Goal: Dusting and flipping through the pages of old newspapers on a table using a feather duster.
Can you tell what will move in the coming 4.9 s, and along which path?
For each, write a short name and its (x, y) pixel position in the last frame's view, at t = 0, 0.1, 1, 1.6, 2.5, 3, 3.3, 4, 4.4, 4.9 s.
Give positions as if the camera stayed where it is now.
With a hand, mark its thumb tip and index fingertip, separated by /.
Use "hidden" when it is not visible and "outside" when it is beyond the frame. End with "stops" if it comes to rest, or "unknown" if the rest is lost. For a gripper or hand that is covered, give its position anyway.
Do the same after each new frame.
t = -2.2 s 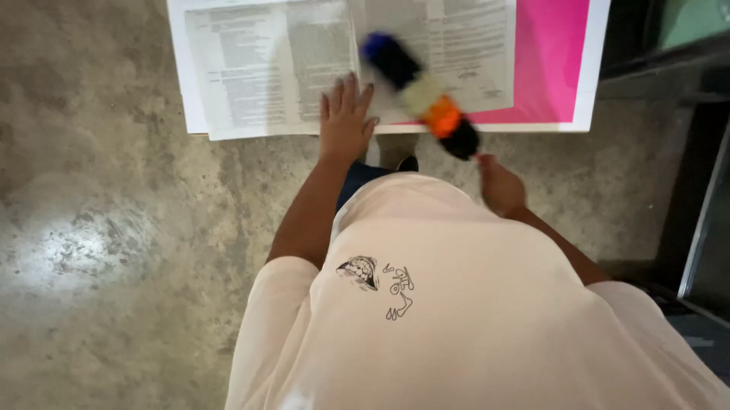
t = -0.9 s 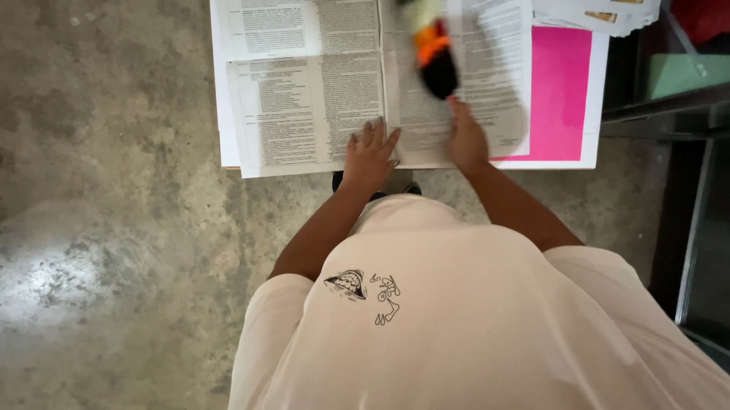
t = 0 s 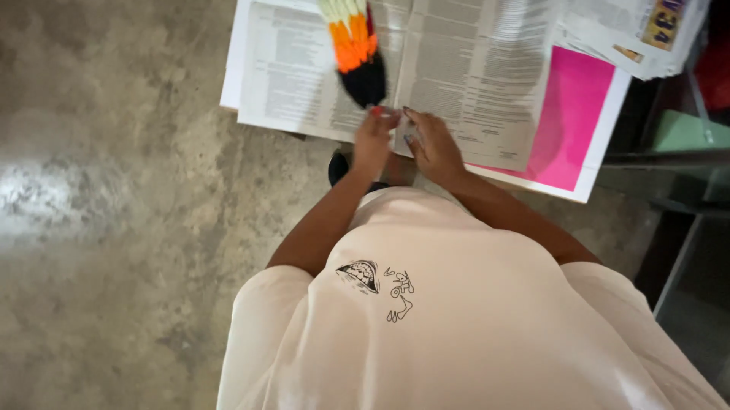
multicolored feather duster: (356, 50) (330, 62) (260, 90) (284, 7) outside (579, 6) (595, 11) (604, 6) stops
newspaper with "Task force meets" headline: (404, 57) (398, 57) (382, 43) (382, 25) (356, 22) (376, 16) (377, 19) (317, 24) (292, 13) outside
left hand: (387, 127)/(384, 110) (349, 132)/(346, 122) (247, 157)/(241, 149) (239, 63)/(241, 54) (241, 22)/(251, 20) (398, 160)/(421, 120) (406, 131)/(409, 126) (313, 95)/(307, 91) (284, 93)/(286, 93) (192, 64)/(155, 60)
right hand: (410, 137)/(406, 110) (401, 137)/(398, 110) (384, 143)/(373, 112) (377, 150)/(372, 122) (355, 128)/(358, 102) (511, 103)/(527, 96) (532, 126)/(555, 104) (457, 90)/(459, 76) (393, 57)/(395, 50) outside

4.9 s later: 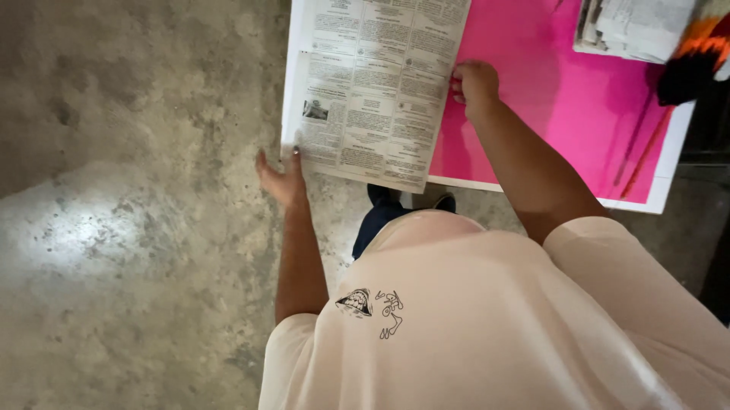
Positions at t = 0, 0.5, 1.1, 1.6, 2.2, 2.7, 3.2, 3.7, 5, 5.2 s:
multicolored feather duster: (700, 43) (700, 43) (700, 43) (713, 58) (568, 105) (447, 159) (448, 134) (481, 45) (576, 32) (569, 21)
newspaper with "Task force meets" headline: (381, 74) (377, 68) (470, 65) (490, 86) (500, 95) (506, 114) (498, 108) (478, 86) (491, 96) (489, 114)
left hand: (295, 152)/(263, 152) (308, 160)/(283, 147) (418, 179)/(418, 147) (425, 181)/(427, 162) (427, 185)/(429, 167) (430, 188)/(425, 170) (431, 188)/(432, 173) (446, 180)/(456, 152) (432, 147)/(443, 132) (379, 84)/(377, 56)
right hand: (460, 69)/(456, 67) (453, 63)/(453, 62) (569, 82)/(580, 66) (661, 154)/(699, 141) (601, 195)/(604, 171) (528, 215)/(519, 201) (530, 202)/(529, 194) (500, 143)/(501, 110) (598, 135)/(603, 114) (593, 128)/(597, 107)

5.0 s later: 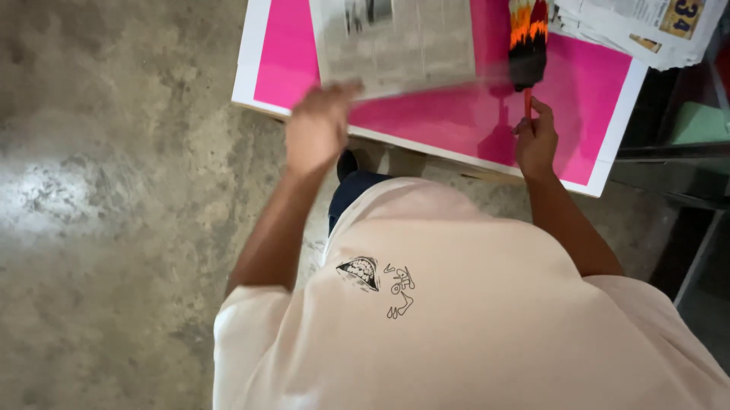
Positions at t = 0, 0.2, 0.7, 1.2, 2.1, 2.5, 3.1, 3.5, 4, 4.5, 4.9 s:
multicolored feather duster: (528, 28) (523, 16) outside (520, 7) (520, 7) (520, 7) (520, 7) (520, 7) (520, 7) (554, 41) (414, 108)
newspaper with "Task force meets" headline: (394, 40) (399, 67) (395, 89) (475, 29) outside outside (686, 31) stops
newspaper with "Settle permits" headline: outside outside outside outside outside outside outside outside (451, 75) (440, 72) (433, 54)
left hand: (349, 101)/(361, 87) (301, 29)/outside (376, 149)/(386, 138) (354, 73)/(365, 54) (461, 86)/(465, 77) (469, 96)/(471, 87) (412, 104)/(425, 118) (353, 101)/(365, 108) (386, 122)/(378, 92) (388, 137)/(390, 120) (393, 147)/(389, 116)
right hand: (527, 120)/(531, 99) (521, 112)/(527, 92) (495, 64)/(515, 24) (473, 94)/(506, 45) outside outside outside outside (547, 86)/(559, 66) (537, 107)/(544, 103) (486, 167)/(473, 148)

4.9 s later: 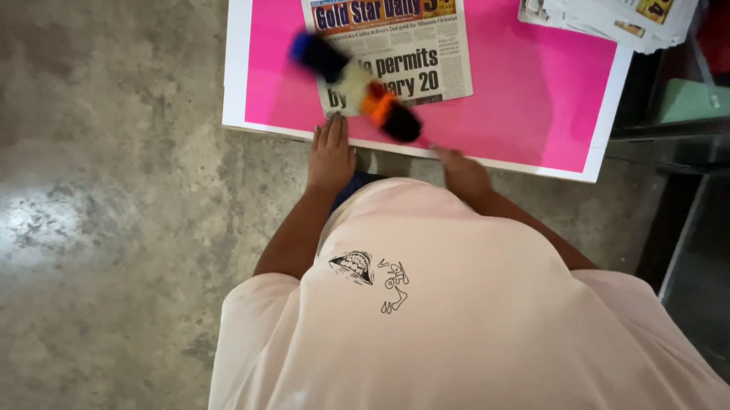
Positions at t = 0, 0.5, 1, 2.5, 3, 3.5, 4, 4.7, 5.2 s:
multicolored feather duster: (379, 105) (365, 103) (436, 43) (554, 81) (396, 106) (470, 50) (366, 42) (257, 30) (276, 25)
newspaper with "Settle permits" headline: (390, 48) (396, 39) (393, 45) (394, 68) (376, 70) (379, 61) (402, 52) (415, 78) (424, 98)
left hand: (354, 150)/(345, 119) (352, 148)/(350, 113) (348, 148)/(351, 117) (298, 4)/(301, 14) (349, 133)/(333, 105) (350, 145)/(337, 108) (385, 114)/(366, 88) (280, 95)/(246, 74) (362, 128)/(358, 131)
right hand: (448, 163)/(433, 144) (443, 166)/(434, 161) (480, 141)/(473, 116) (524, 173)/(535, 156) (447, 173)/(439, 161) (497, 142)/(494, 119) (418, 134)/(421, 109) (384, 165)/(385, 128) (395, 153)/(395, 143)

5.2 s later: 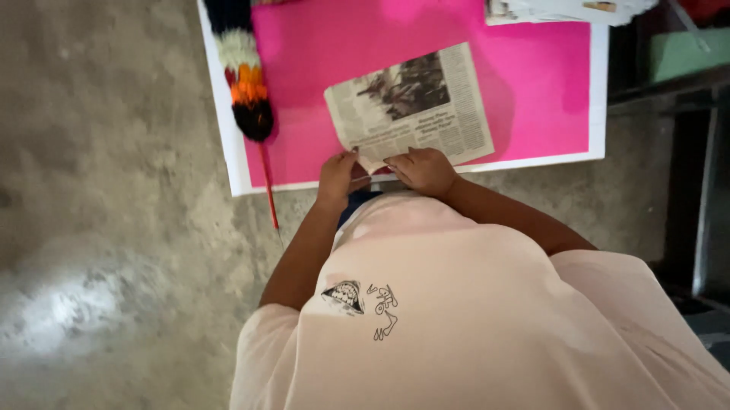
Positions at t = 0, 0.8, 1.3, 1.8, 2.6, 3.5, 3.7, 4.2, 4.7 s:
newspaper with "Settle permits" headline: (408, 108) (431, 106) outside (512, 28) (471, 60) (483, 39) (508, 2) (470, 43) (409, 65)
left hand: (356, 150)/(353, 153) (409, 118)/(400, 127) outside (355, 27)/(381, 36) (404, 51)/(405, 35) (401, 16)/(402, 1) (508, 20)/outside (406, 20)/outside (236, 45)/(226, 45)
right hand: (392, 168)/(390, 159) (434, 148)/(437, 112) outside (473, 150)/(471, 140) (549, 39)/(556, 33) (588, 40)/(592, 12) (603, 17)/outside (569, 5)/outside outside

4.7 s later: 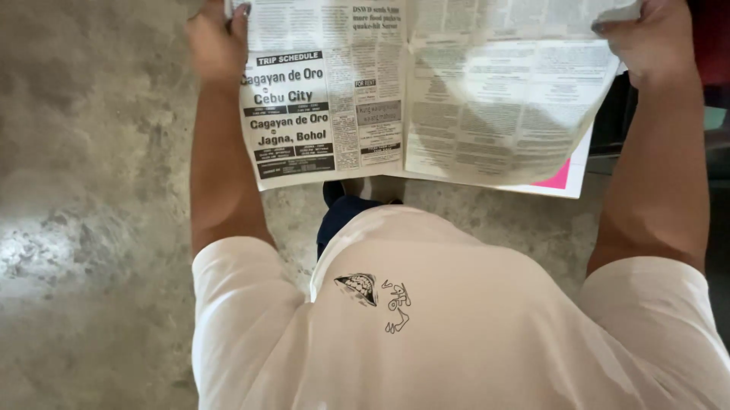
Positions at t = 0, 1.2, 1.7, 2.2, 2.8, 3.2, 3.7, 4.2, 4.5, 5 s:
multicolored feather duster: (272, 39) (272, 39) (272, 39) (272, 39) (146, 44) (244, 56) (443, 114) (429, 139) (530, 111) (401, 41)
newspaper with "Settle permits" headline: (408, 68) (362, 88) (365, 81) (362, 83) (359, 82) (352, 78) (373, 75) (369, 73) (361, 60) (349, 57)
right hand: (604, 28)/(612, 5) (353, 177)/(365, 143) (351, 186)/(366, 154) (353, 182)/(364, 145) (360, 176)/(365, 142) (322, 164)/(314, 145) (469, 198)/(469, 182) (498, 209)/(501, 194) (509, 206)/(517, 188) (443, 145)/(434, 110)

